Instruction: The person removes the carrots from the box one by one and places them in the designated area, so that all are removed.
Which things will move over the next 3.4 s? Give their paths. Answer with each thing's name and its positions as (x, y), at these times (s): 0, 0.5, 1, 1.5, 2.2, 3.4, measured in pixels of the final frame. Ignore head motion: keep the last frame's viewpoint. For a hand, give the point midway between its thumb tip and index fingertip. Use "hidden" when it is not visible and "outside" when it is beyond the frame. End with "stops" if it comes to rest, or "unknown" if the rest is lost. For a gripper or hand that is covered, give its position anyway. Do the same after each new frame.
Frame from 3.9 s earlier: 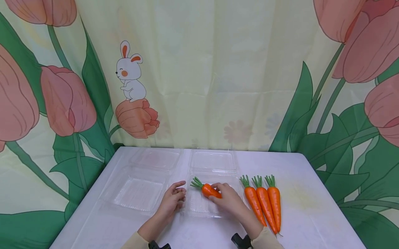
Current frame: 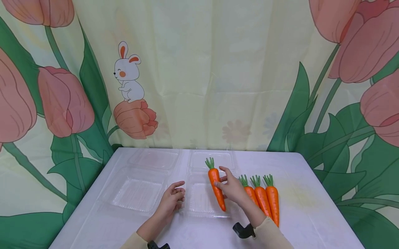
orange carrot with green top: (216, 185) (219, 185) (224, 186) (234, 187) (258, 189) (285, 202)
right hand: (219, 177) (222, 178) (227, 178) (238, 179) (263, 181) (289, 194)

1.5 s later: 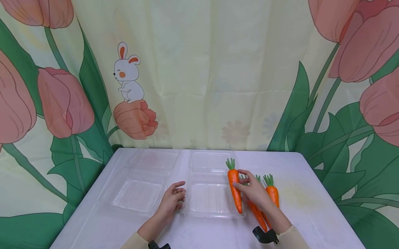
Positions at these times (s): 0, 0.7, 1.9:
orange carrot with green top: (234, 187) (258, 189) (285, 201)
right hand: (238, 179) (263, 181) (289, 194)

